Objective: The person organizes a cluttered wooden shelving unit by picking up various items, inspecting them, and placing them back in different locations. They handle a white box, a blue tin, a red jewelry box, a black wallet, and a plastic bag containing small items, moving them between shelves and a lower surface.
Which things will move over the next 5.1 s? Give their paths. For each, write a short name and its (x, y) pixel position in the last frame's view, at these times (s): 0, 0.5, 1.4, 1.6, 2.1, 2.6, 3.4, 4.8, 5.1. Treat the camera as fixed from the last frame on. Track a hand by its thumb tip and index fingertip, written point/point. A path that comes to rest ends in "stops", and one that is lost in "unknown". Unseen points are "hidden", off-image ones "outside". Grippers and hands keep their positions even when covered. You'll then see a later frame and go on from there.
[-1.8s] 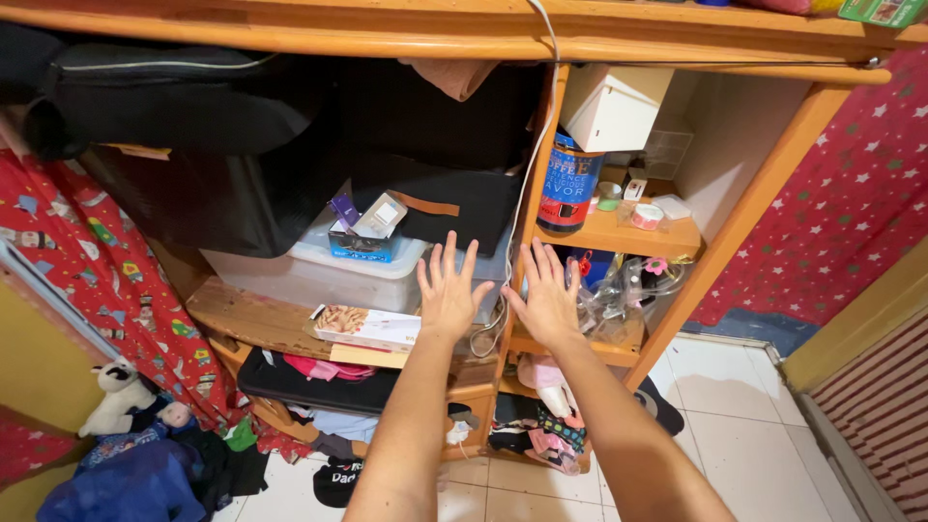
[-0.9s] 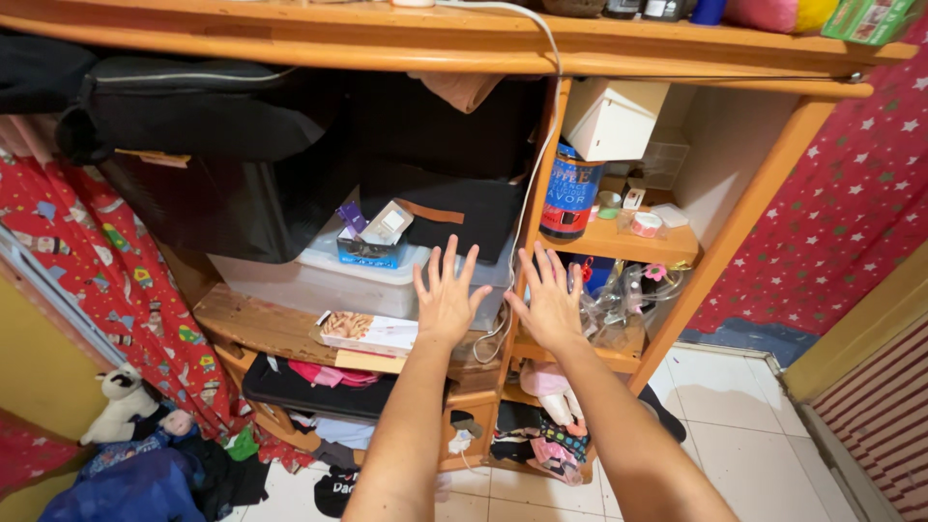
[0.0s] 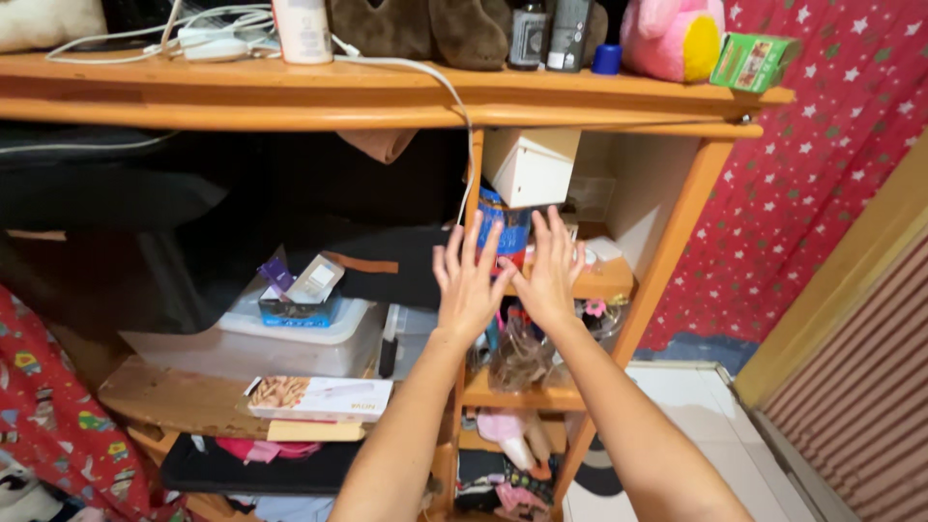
white mini drawer organizer box: (531, 165) (543, 179) (582, 202) (599, 211) (567, 305) (385, 366) (312, 394) (331, 375) (331, 375)
left hand: (513, 270)/(498, 222) (555, 192)/(507, 163) (541, 212)/(534, 205) (571, 244)/(537, 229) (515, 305)/(545, 295) (345, 415)/(382, 383) (308, 437)/(319, 435) (596, 228)/(605, 219) (532, 151)/(530, 142)
right hand: (501, 262)/(539, 216) (571, 163)/(563, 163) (619, 226)/(618, 219) (653, 259)/(634, 235) (647, 345)/(647, 327) (435, 389)/(416, 358) (357, 390)/(345, 385) (606, 224)/(604, 216) (602, 233)/(603, 219)

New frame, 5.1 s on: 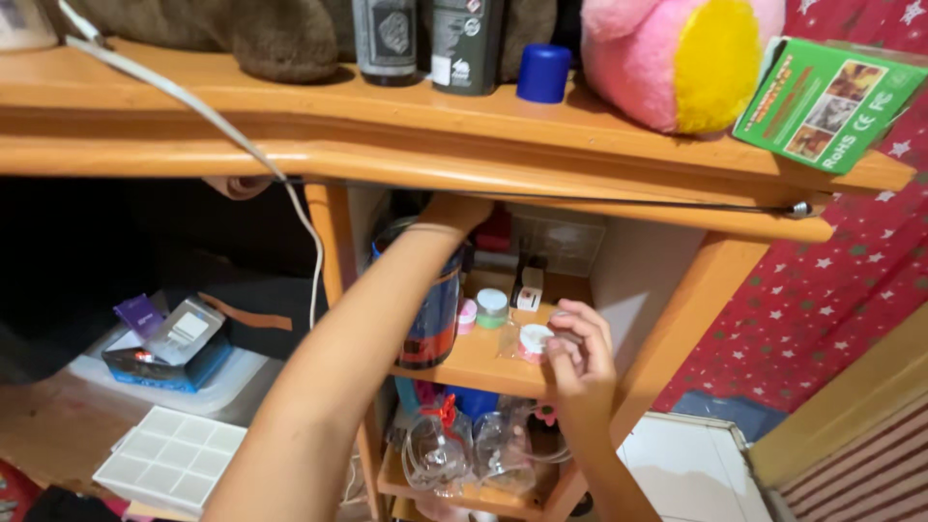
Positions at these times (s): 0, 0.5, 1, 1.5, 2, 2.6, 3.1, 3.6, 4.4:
blue coffee tin: (432, 312) (432, 312) (432, 312) (412, 304) (403, 288) outside (305, 444) (303, 441) (300, 434)
black leather wallet: hidden hidden (544, 247) (557, 373) (552, 417) (473, 457) (387, 453) (270, 448) (262, 442)
left hand: (492, 174)/(493, 158) (454, 141)/(438, 137) (510, 244)/(502, 232) (429, 310)/(435, 237) (376, 360)/(391, 341) outside (292, 481)/(302, 468) (238, 453)/(257, 435) (237, 445)/(252, 443)
right hand: (553, 339)/(557, 319) (539, 330)/(544, 308) (613, 286)/(545, 269) (565, 359)/(544, 358) (562, 400)/(536, 393) (488, 419)/(467, 419) (409, 442)/(420, 408) (288, 418)/(307, 379) (320, 456)/(329, 420)

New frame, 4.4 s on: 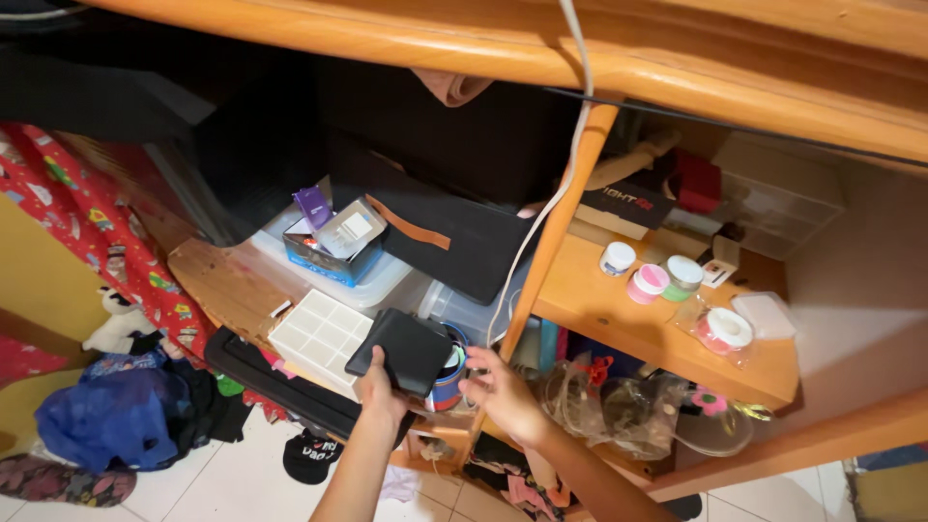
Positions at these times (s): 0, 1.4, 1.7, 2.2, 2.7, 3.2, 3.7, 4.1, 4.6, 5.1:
small pink jar: (648, 283) (642, 290) (613, 283) (592, 281) stops
small white jar with blue label: (616, 258) (612, 265) (582, 260) (579, 250) stops
small green jar with white lid: (682, 278) (674, 276) (663, 280) (669, 272) (611, 254) (604, 255) stops
white-lidded pink jar in plastic bag: (722, 331) hidden (710, 317) (693, 332) (631, 305) (644, 317) stops
white electric trimmer with metallic band: (631, 160) (631, 160) (631, 160) (631, 160) (631, 160) (624, 167) (689, 261) (734, 323) (786, 348) (780, 338)
left hand: (376, 348)/(386, 348) (652, 314)/(635, 272) (617, 303)/(600, 263) (672, 307)/(690, 262) (620, 282)/(623, 259) (587, 188)/(603, 186) (680, 297)/(664, 277) (690, 147)/(687, 118) (743, 75)/(738, 43) (757, 114)/(757, 68)
right hand: (463, 386)/(471, 353) (665, 291)/(683, 270) (703, 310)/(716, 300) (677, 339)/(697, 316) (616, 310)/(629, 287) (665, 242)/(653, 230) (704, 243)/(665, 239) (737, 291)/(725, 298) (763, 341)/(757, 343) (760, 331)/(759, 324)

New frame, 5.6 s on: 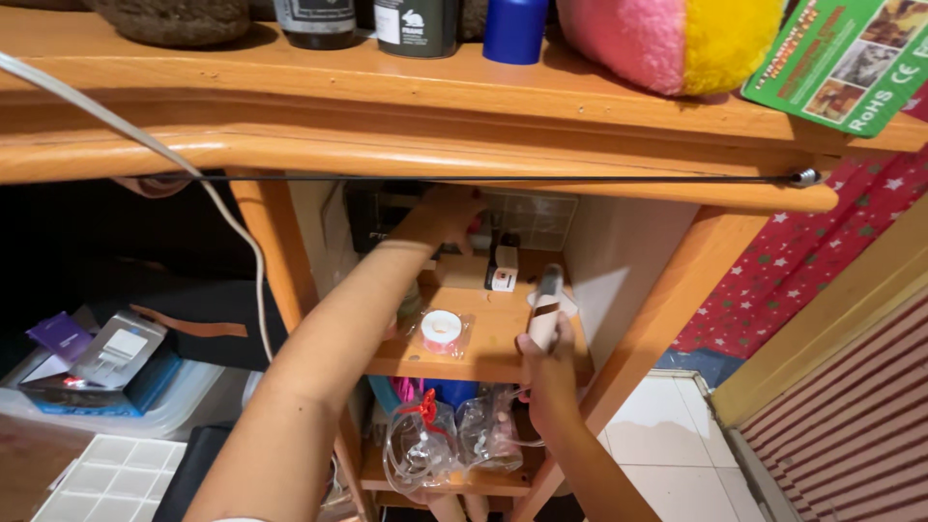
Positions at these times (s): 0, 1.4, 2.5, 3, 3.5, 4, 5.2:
white electric trimmer with metallic band: (541, 322) (562, 314) stops
red jewelry box: (473, 222) (514, 315) (448, 342) (442, 340) stops
left hand: (464, 257)/(485, 206) (505, 357)/(537, 293) (417, 406)/(436, 276) (425, 362)/(421, 299) (429, 339)/(416, 278) (430, 330)/(413, 270) (411, 374)/(392, 247)
right hand: (522, 337)/(546, 312) (538, 312)/(506, 298) (484, 351)/(451, 336) (474, 352)/(444, 333) (482, 345)/(442, 332) (479, 344)/(443, 329) (484, 348)/(435, 336)

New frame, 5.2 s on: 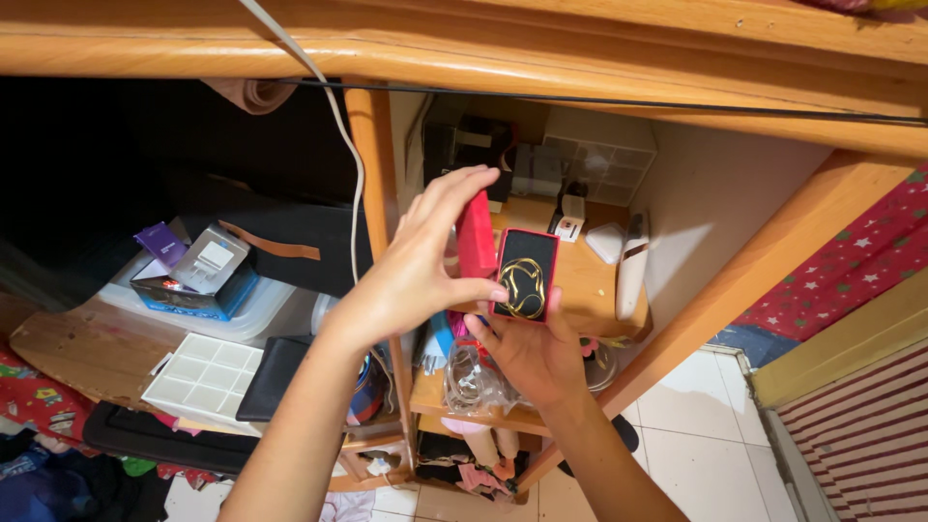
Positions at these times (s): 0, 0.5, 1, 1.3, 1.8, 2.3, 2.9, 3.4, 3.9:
red jewelry box: (522, 273) (521, 275) (521, 271) (509, 266) (507, 293) (573, 265) (569, 259) (569, 261) (565, 269)
left hand: (502, 301)/(495, 172) (502, 303)/(492, 175) (507, 306)/(511, 199) (505, 323)/(526, 196) (492, 353)/(537, 243) (502, 172)/(506, 145) (545, 188)/(546, 169) (551, 193)/(550, 184) (566, 250)/(570, 248)
right hand: (560, 288)/(512, 273) (559, 289)/(510, 274) (557, 286)/(516, 267) (544, 282)/(512, 265) (529, 294)/(500, 282) (577, 266)/(594, 257) (565, 271)/(580, 252) (566, 272)/(583, 252) (579, 272)/(581, 260)

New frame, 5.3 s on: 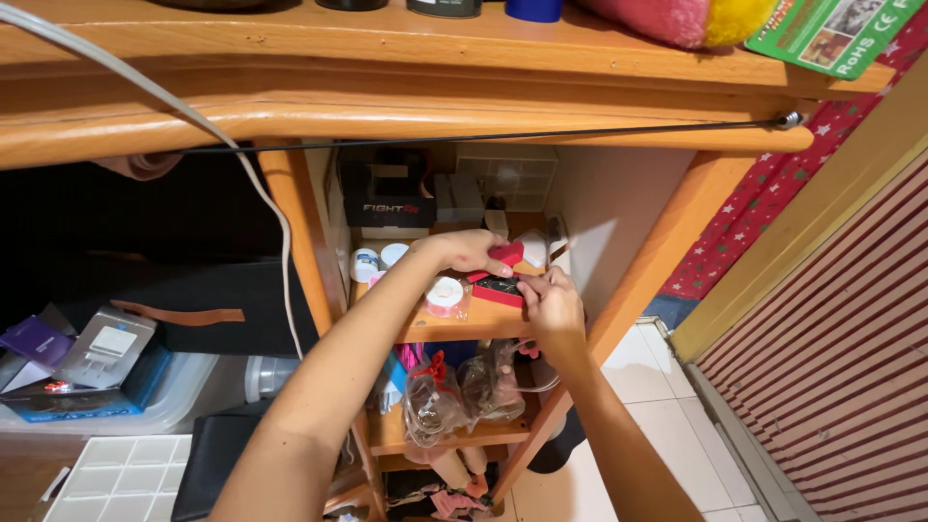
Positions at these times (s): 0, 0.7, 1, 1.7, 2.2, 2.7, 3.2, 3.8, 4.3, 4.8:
red jewelry box: (500, 284) (518, 286) stops
light blue jewelry box with purple ribbon: (458, 199) (458, 199) (458, 199) (463, 192) (493, 255) (447, 272) (462, 286) (464, 286) (479, 287) (463, 285)
left hand: (509, 277)/(505, 244) (519, 310)/(526, 269) (518, 311)/(523, 267) (469, 215)/(469, 199) (487, 290)/(502, 251) (473, 291)/(426, 257) (387, 247)/(409, 259) (410, 267)/(420, 254) (449, 292)/(438, 259) (489, 317)/(459, 265)
right hand: (523, 282)/(523, 276) (542, 311)/(541, 275) (544, 314)/(539, 274) (515, 299)/(525, 266) (531, 247)/(492, 232) (481, 264)/(441, 252) (496, 272)/(449, 257) (504, 273)/(460, 253) (509, 271)/(467, 252) (507, 281)/(452, 267)

